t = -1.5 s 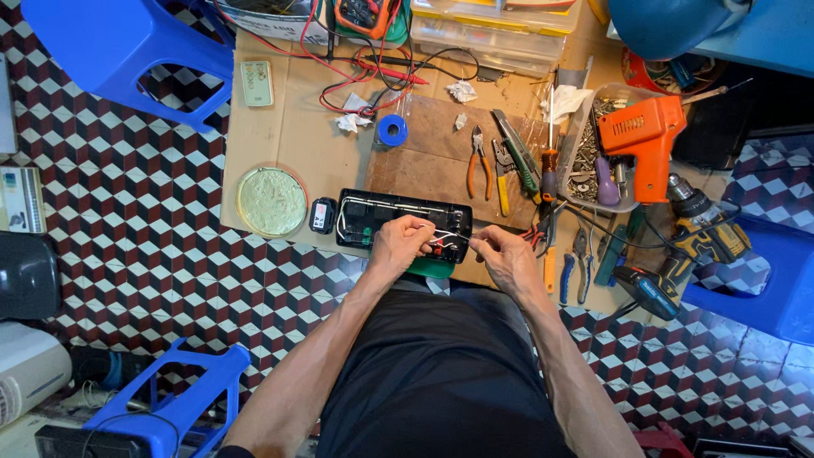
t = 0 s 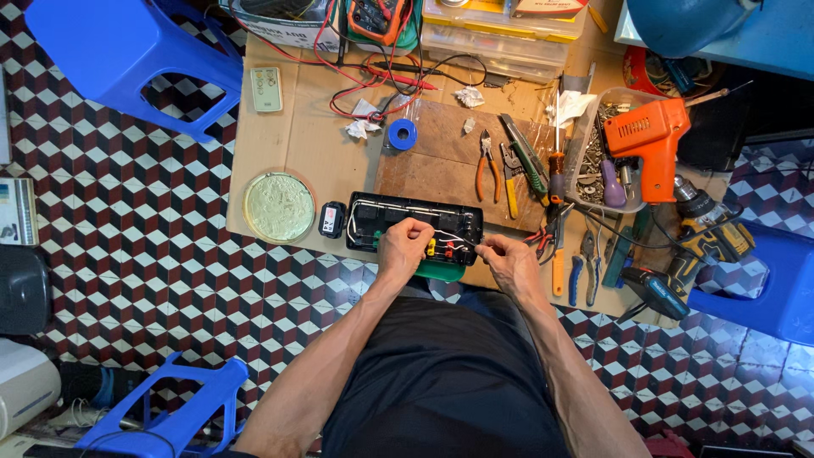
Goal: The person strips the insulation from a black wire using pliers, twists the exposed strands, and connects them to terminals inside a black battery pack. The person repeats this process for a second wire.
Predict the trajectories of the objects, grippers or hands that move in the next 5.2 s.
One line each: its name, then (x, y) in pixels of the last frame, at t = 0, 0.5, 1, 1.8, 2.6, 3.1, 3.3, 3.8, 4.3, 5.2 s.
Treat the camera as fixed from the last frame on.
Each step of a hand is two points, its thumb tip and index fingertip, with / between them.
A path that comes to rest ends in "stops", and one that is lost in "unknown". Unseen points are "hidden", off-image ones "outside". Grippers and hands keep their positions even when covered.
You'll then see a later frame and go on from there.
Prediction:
black cable with white inner wires: (471, 244) (472, 241) (476, 239) (472, 235) (471, 233) (469, 235) (468, 235) (469, 237) (469, 236) (538, 179)
left hand: (430, 228)/(429, 232) (430, 227)/(426, 231) (430, 230)/(428, 234) (428, 227)/(424, 233) (423, 224)/(420, 230) (423, 224)/(423, 227) (422, 225)/(424, 222) (422, 221)/(424, 215) (428, 226)/(430, 216) (532, 182)/(529, 183)
right hand: (480, 248)/(482, 250) (481, 245)/(482, 244) (492, 240)/(493, 244) (488, 233)/(491, 236) (485, 234)/(489, 241) (485, 235)/(488, 240) (485, 235)/(487, 241) (484, 236)/(486, 243) (483, 236)/(485, 246) (548, 186)/(537, 192)

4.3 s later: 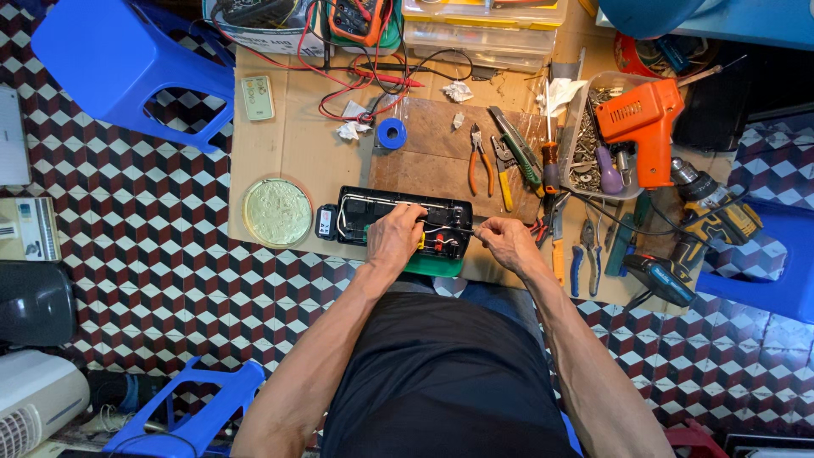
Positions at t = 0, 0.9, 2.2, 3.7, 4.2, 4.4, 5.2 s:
black cable with white inner wires: (463, 230) (526, 168) (535, 135) (473, 104) (482, 174) stops
green utility knife: (515, 149) (515, 149) (515, 149) (493, 191) (573, 189) (528, 193) (508, 169)
left hand: (420, 223)/(422, 213) (520, 172)/(519, 173) (533, 146)/(535, 151) (458, 111)/(455, 115) (468, 167)/(467, 167) (468, 164)/(466, 165) (471, 168)/(461, 175)
right hand: (478, 230)/(481, 240) (537, 175)/(527, 181) (548, 168)/(558, 153) (523, 185)/(524, 165) (590, 183)/(590, 163) (550, 185)/(551, 169) (501, 164)/(512, 173)

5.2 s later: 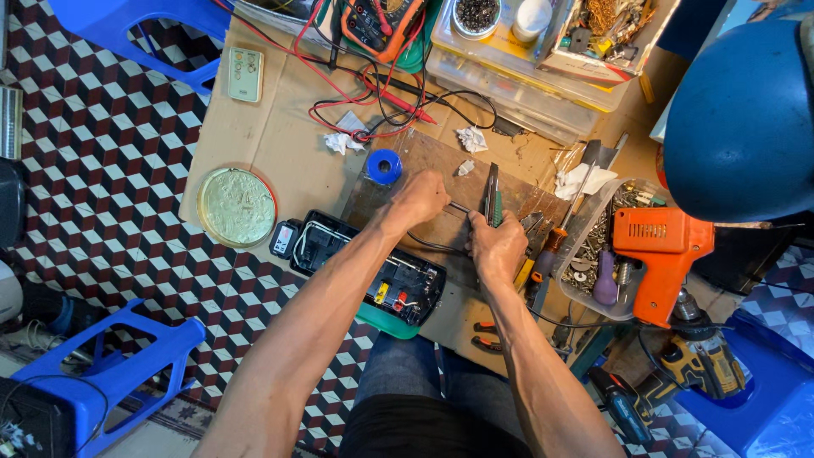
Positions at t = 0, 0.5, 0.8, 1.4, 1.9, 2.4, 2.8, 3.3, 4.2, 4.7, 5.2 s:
green utility knife: (492, 204) (485, 233) (476, 232) (474, 231) (470, 231) (466, 226) (467, 224) (471, 225) (479, 232) (484, 234) (488, 237)
right hand: (475, 212)/(483, 224) (489, 242)/(493, 219) (480, 245)/(480, 223) (481, 245)/(480, 223) (480, 247)/(477, 224) (479, 246)/(476, 223) (481, 246)/(479, 226) (485, 250)/(484, 229) (494, 256)/(492, 234) (498, 261)/(497, 237) (504, 266)/(501, 237)

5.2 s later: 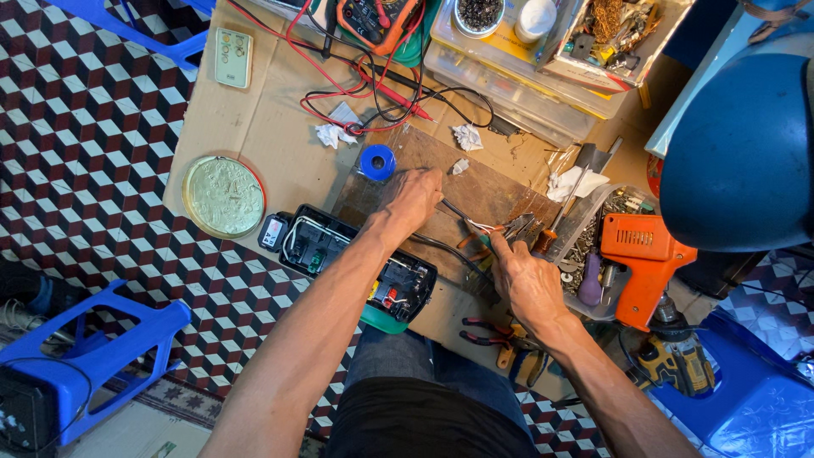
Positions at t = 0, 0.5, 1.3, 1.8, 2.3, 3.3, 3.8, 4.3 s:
black cable with white inner wires: (452, 207) (451, 209) (453, 209) (454, 206) (480, 217) (528, 289) (510, 284) (514, 272)
green utility knife: (486, 240) (489, 245) (493, 249) (503, 256) (579, 190) stops
left hand: (440, 195)/(433, 190) (441, 196)/(433, 190) (441, 195)/(432, 191) (443, 193)/(435, 189) (450, 218)/(443, 212) (523, 286)/(538, 278) (513, 269)/(517, 267) (512, 249)/(525, 263)
right hand: (497, 265)/(496, 236) (500, 267)/(496, 240) (502, 269)/(497, 237) (512, 269)/(507, 236) (545, 227)/(555, 202) (558, 313)/(552, 289) (532, 286)/(530, 275) (527, 293)/(522, 276)

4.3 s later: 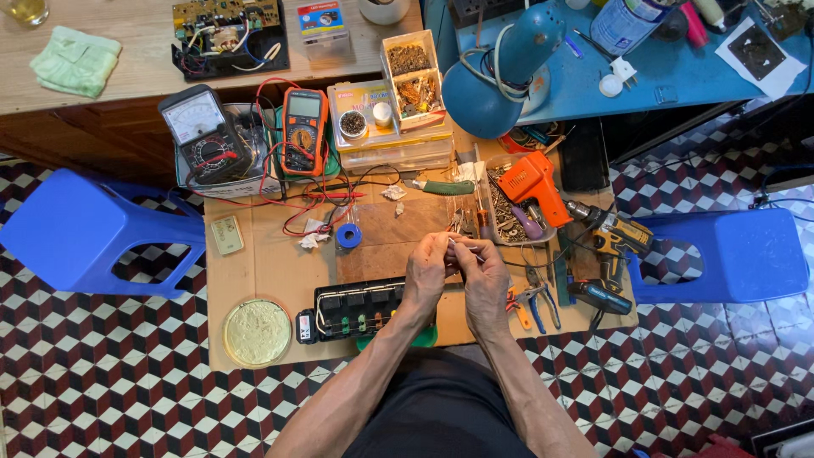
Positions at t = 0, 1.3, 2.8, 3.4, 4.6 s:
black cable with white inner wires: (453, 246) (434, 241) (399, 228) (419, 221) (471, 242)
green utility knife: (444, 187) (444, 187) (444, 187) (422, 198) (491, 259)
left hand: (443, 236)/(458, 242) (428, 232)/(429, 234) (400, 241)/(410, 236) (413, 234)/(413, 228) (464, 245)/(466, 244)
right hand: (463, 246)/(456, 243) (455, 262)/(452, 258) (440, 232)/(440, 216) (436, 203)/(434, 195) (487, 267)/(474, 228)

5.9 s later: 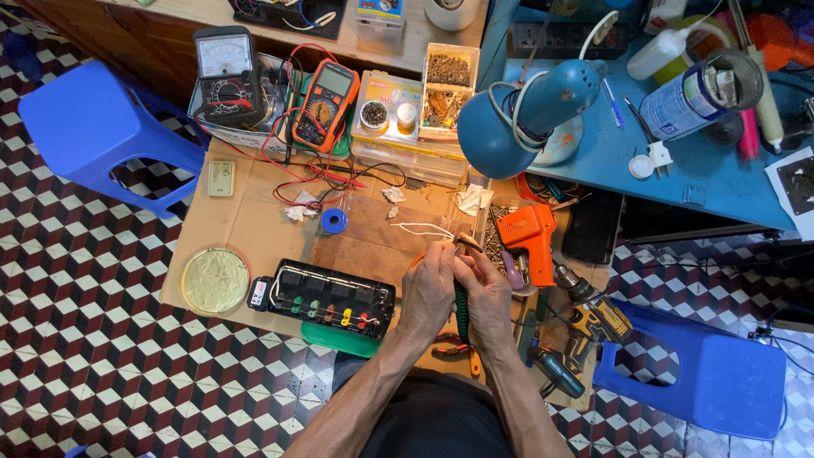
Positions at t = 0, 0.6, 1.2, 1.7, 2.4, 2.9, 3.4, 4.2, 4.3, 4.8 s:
black cable with white inner wires: (453, 246) (433, 244) (433, 241) (403, 238) (414, 270) (434, 316) (426, 327) (481, 302) (485, 305) (478, 259)
green utility knife: (462, 303) (452, 300) (443, 294) (449, 246) (442, 266) stops
small whitish plastic piece: (393, 211) (393, 211) (393, 211) (393, 211) (393, 211) (393, 211) (393, 211) (385, 216) (390, 213) (433, 222)
left hand: (451, 248)/(454, 256) (422, 238)/(425, 248) (427, 237)/(429, 246) (391, 240)/(407, 237) (395, 258)/(405, 260) (429, 313)/(435, 317) (411, 329)/(416, 329) (394, 228)/(383, 217) (397, 221)/(387, 210) (436, 233)/(431, 223)
right hand: (457, 261)/(455, 243) (439, 259)/(438, 244) (439, 252)/(439, 234) (433, 237)/(452, 214) (431, 284)/(423, 283) (446, 321)/(437, 323) (434, 325)/(426, 330) (485, 307)/(479, 304) (490, 311)/(483, 308) (485, 273)/(478, 264)

